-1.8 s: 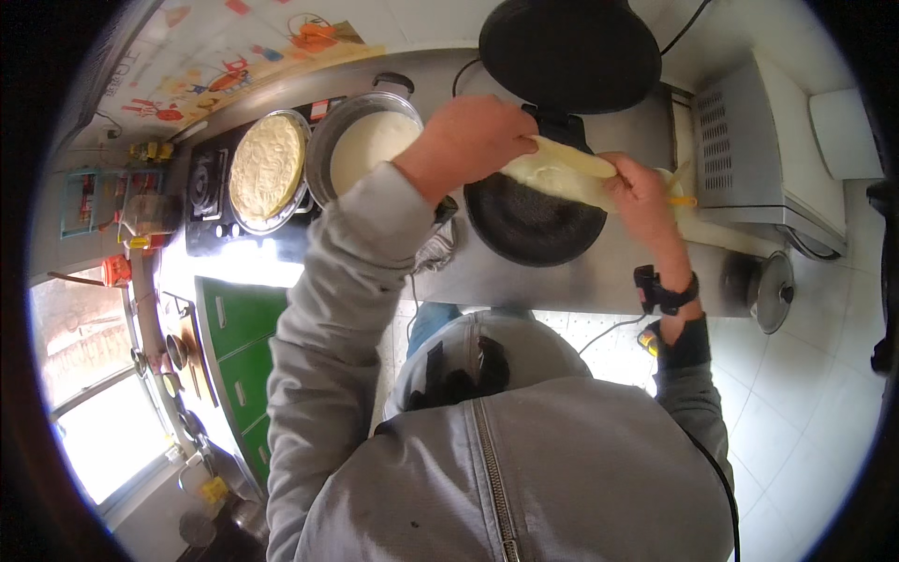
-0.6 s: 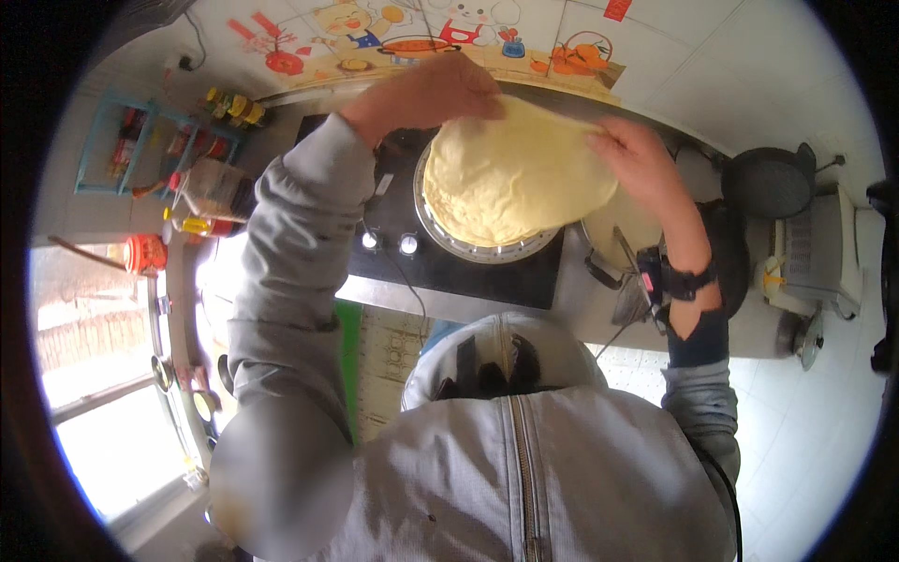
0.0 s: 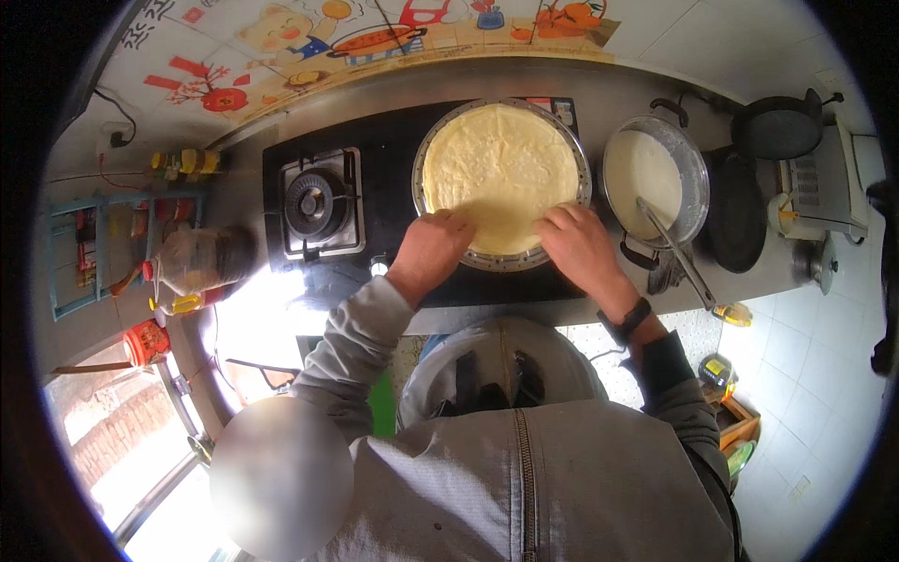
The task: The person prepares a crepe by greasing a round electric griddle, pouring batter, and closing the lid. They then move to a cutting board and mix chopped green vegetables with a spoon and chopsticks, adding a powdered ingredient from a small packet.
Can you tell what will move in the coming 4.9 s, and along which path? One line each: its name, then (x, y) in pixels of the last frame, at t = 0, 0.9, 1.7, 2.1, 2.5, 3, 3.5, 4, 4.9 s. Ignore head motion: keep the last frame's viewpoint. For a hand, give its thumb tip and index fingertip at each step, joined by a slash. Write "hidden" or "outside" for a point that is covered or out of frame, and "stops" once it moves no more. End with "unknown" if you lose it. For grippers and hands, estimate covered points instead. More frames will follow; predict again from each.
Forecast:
gray cloth rag: (664, 275) (664, 275) (651, 251) (636, 253) (637, 257) (633, 256) (636, 255) (642, 254) (657, 253)
yellow oil brush: (787, 215) (787, 215) (787, 215) (770, 208) (774, 211) (774, 214) (776, 214) (752, 205) (757, 209)
left hand: (463, 241)/(469, 230) (574, 292)/(572, 286) (635, 275)/(634, 249) (617, 273)/(614, 271) (618, 278)/(612, 274) (614, 278)/(608, 267) (617, 275)/(611, 269) (624, 275)/(618, 267) (647, 275)/(640, 267)
right hand: (548, 237)/(542, 227) (728, 311)/(725, 306) (779, 284)/(777, 276) (778, 209)/(776, 211) (776, 205)/(774, 201) (771, 218)/(770, 213) (783, 217)/(779, 219) (755, 202)/(750, 198) (760, 211)/(756, 208)

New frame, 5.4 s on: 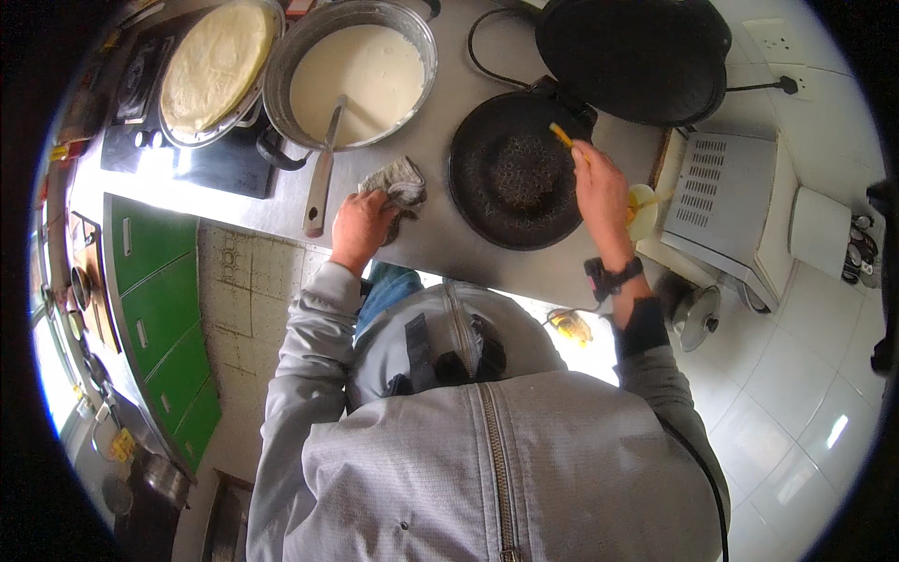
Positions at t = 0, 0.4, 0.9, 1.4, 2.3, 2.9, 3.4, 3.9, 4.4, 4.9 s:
yellow oil brush: (563, 138) (524, 177) (492, 213) (572, 218) (590, 145) (568, 167) (584, 130) (516, 235) (598, 158) (536, 232)
right hand: (575, 152)/(572, 146) (536, 163)/(534, 163) (506, 205)/(502, 205) (586, 218)/(583, 213) (606, 163)/(605, 153) (584, 175)/(580, 172) (604, 145)/(600, 139) (536, 225)/(531, 226) (609, 162)/(609, 161) (554, 222)/(548, 222)

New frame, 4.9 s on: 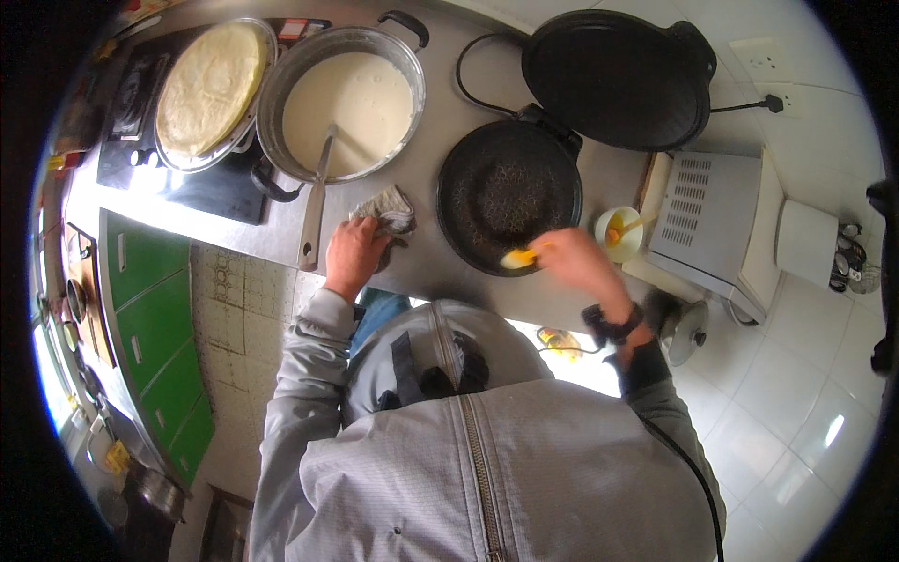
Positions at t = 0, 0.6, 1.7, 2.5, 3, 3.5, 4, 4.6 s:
gray cloth rag: (385, 214) (389, 216) (382, 240) stops
yellow oil brush: (523, 257) (477, 255) (618, 247) stops
steel batter pot: (341, 105) (341, 105) (341, 105) (348, 103) (343, 115) (331, 129) (338, 140) (340, 142)
long metal ladle: (320, 181) (320, 181) (320, 181) (356, 165) (392, 142) (390, 123) (390, 200) (377, 174)
left hand: (383, 239)/(372, 232) (373, 237)/(364, 231) (258, 192)/(272, 173) (305, 171)/(305, 172) (311, 187)/(313, 189) (298, 202)/(307, 199) (307, 210)/(314, 210) (304, 208)/(314, 204)
right hand: (540, 248)/(534, 247) (493, 251)/(490, 249) (414, 251)/(407, 230) (377, 195)/(375, 207) (432, 204)/(435, 175) (473, 207)/(461, 157) (465, 255)/(466, 245) (473, 256)/(453, 225)

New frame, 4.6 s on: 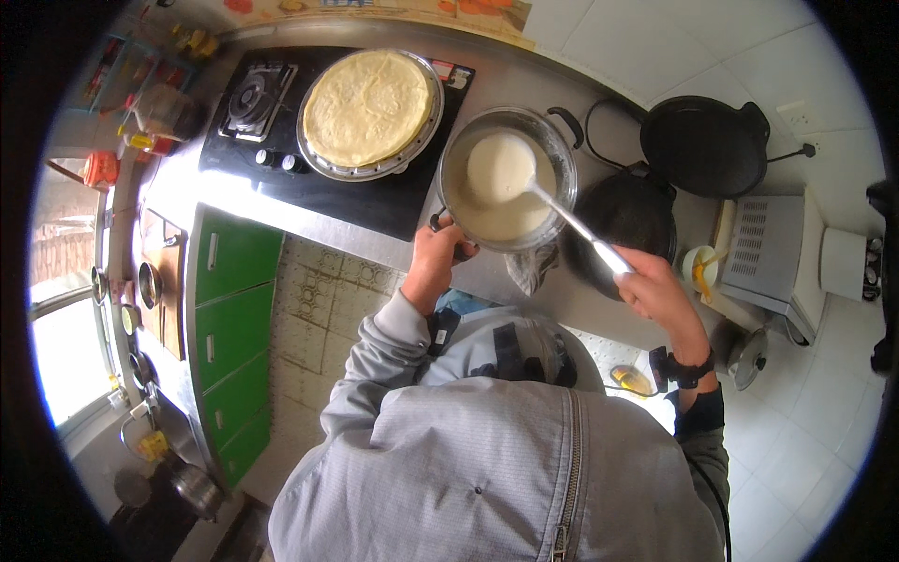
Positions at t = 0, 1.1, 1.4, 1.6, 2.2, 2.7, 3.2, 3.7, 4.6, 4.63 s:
long metal ladle: (555, 208) (562, 237) (541, 236) (551, 208) (562, 199) (526, 232) (572, 180) (574, 184) (554, 201) (557, 196)
right hand: (620, 277)/(601, 254) (612, 279)/(611, 282) (602, 273)/(583, 265) (614, 275)/(598, 250) (589, 259)/(592, 230) (581, 274)/(562, 261) (630, 259)/(629, 220) (624, 260)/(623, 222) (626, 271)/(606, 244) (628, 269)/(611, 239)

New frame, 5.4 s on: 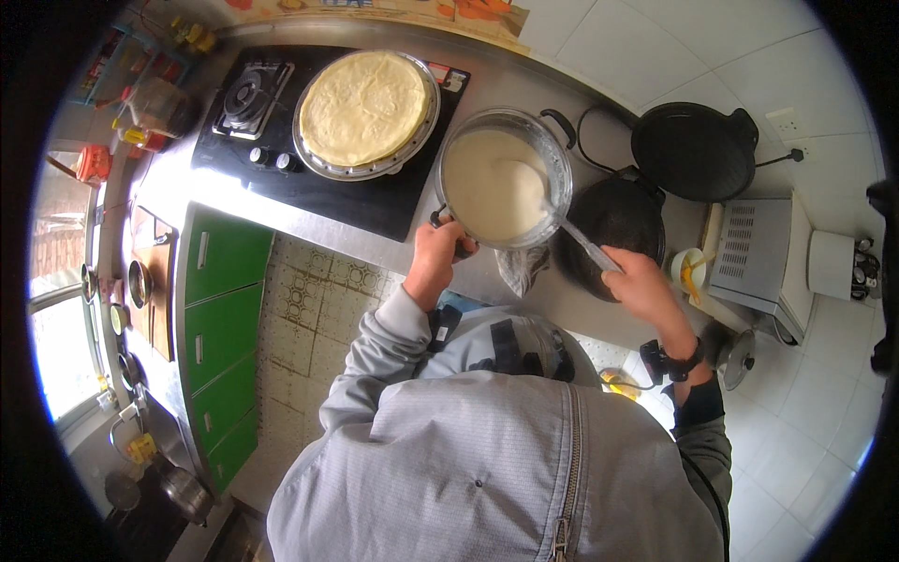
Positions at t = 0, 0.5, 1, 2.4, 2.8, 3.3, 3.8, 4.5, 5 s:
steel batter pot: (504, 178) (505, 177) (503, 175) (526, 174) (530, 177) (543, 180) (553, 192) (573, 206) (567, 195)
long metal ladle: (563, 223) (561, 202) (560, 215) (582, 238) (564, 231) (614, 197) (602, 252) (625, 270) (658, 280)
left hand: (458, 230)/(465, 231) (459, 230)/(465, 230) (456, 228)/(461, 230) (460, 228)/(468, 229) (466, 231)/(477, 233) (477, 231)/(483, 238) (485, 238)/(495, 243) (503, 255)/(515, 254) (503, 246)/(508, 257)
right hand: (608, 270)/(598, 251) (621, 272)/(611, 247) (599, 270)/(595, 243) (640, 288)/(628, 268) (635, 286)/(611, 270) (657, 291)/(659, 254) (662, 313)/(643, 298) (685, 332)/(669, 316) (709, 346)/(695, 328)

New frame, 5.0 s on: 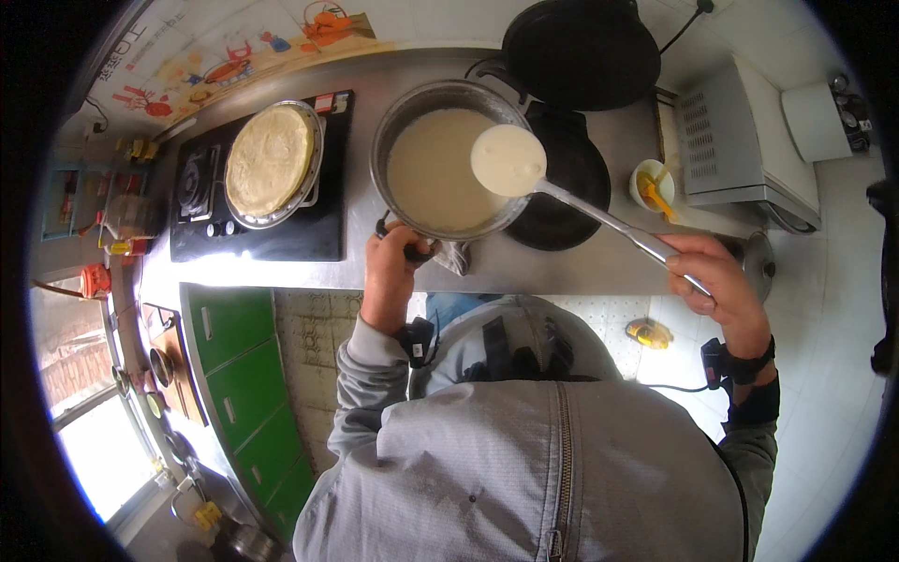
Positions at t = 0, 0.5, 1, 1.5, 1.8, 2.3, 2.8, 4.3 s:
gray cloth rag: (452, 257) (452, 257) (452, 257) (452, 257) (452, 257) (452, 257) (452, 257) (451, 227)
steel batter pot: (452, 159) (416, 160) (409, 171) (415, 173) (412, 171) (403, 158) (404, 142) (392, 123)
long metal ladle: (579, 205) (614, 219) (622, 199) (626, 200) (614, 233) (499, 174) (417, 163) (392, 169)
left hand: (407, 233)/(414, 241) (381, 243)/(381, 249) (370, 251)/(368, 257) (378, 251)/(376, 254) (377, 243)/(375, 247) (382, 229)/(386, 236) (376, 201)/(377, 210) (441, 249)/(435, 245)
right hand: (673, 260)/(653, 245) (682, 278)/(664, 256) (663, 279)/(662, 246) (659, 296)/(662, 264) (665, 302)/(655, 281) (585, 269)/(576, 234) (480, 236)/(473, 197) (638, 263)/(629, 247)

